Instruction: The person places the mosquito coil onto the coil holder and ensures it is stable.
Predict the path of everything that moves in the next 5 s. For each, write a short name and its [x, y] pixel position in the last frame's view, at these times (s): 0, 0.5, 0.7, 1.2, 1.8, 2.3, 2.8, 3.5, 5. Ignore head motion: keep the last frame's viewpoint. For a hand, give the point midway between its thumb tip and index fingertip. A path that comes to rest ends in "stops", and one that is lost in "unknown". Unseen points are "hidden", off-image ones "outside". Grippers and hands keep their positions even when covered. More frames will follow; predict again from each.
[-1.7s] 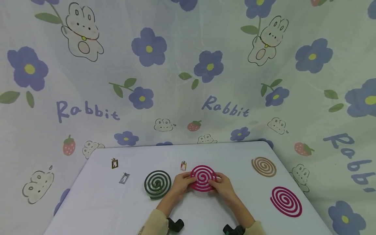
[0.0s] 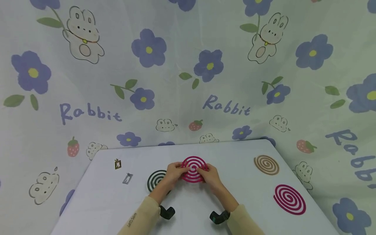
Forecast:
magenta mosquito coil: [193, 169] [190, 165] [189, 164] [186, 160] stops
left hand: [184, 167] [181, 163] [181, 162] [178, 158] [176, 158] stops
right hand: [195, 169] [191, 164] [191, 162] [187, 159] [187, 158] [187, 159] stops

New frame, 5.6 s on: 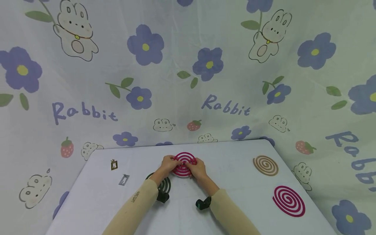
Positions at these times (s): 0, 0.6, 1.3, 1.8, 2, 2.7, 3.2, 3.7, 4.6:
left hand: [175, 162] [175, 162] [176, 162] [175, 161] [175, 161] [172, 159] [174, 162] [172, 173] [160, 189]
right hand: [184, 163] [185, 163] [187, 162] [188, 162] [189, 162] [199, 171] [210, 176] [224, 181] [253, 169]

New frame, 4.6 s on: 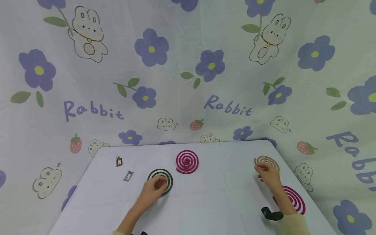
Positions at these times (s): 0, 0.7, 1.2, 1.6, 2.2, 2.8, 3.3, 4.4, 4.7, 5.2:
tan mosquito coil: [267, 165] [267, 165] [267, 165] [267, 165] [267, 165] [260, 166] [253, 167] [239, 173] [235, 175] [230, 177]
left hand: [162, 185] [141, 189] [132, 190] [135, 188] [141, 187] [148, 186] [155, 184] [168, 182] [171, 183] [175, 183]
right hand: [254, 168] [269, 172] [268, 174] [268, 174] [264, 175] [257, 175] [249, 177] [232, 184] [228, 186] [223, 189]

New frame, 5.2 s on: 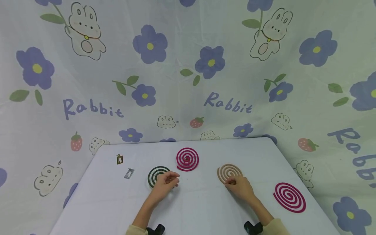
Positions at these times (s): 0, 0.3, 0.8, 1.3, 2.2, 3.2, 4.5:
tan mosquito coil: [230, 174] [227, 176] [225, 178] stops
left hand: [175, 180] [176, 181] [181, 182] [186, 181] [195, 181] [207, 181] [213, 183]
right hand: [223, 187] [221, 189] [219, 191] [217, 194] [226, 189] [231, 187] [229, 186]

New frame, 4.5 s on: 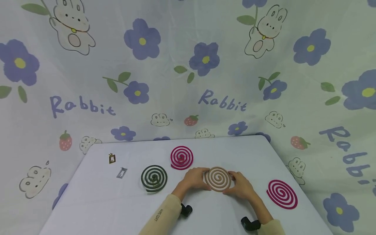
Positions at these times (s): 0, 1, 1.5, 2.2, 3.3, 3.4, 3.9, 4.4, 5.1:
tan mosquito coil: [218, 179] [218, 178] [218, 183] [211, 185] [196, 187] [194, 187] [185, 187] [177, 189] [158, 191]
left hand: [207, 181] [206, 179] [204, 179] [204, 181] [187, 185] [185, 185] [177, 183] [168, 184] [151, 184]
right hand: [223, 184] [222, 182] [222, 182] [215, 181] [198, 183] [196, 183] [187, 183] [178, 187] [158, 191]

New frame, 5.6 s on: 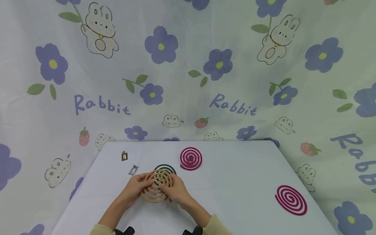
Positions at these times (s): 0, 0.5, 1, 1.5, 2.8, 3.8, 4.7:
tan mosquito coil: [156, 186] [144, 180] [139, 176] [136, 169] [132, 165] stops
left hand: [149, 179] [138, 174] [132, 171] [130, 164] [125, 161] stops
right hand: [156, 185] [144, 181] [138, 176] [136, 169] [130, 164] stops

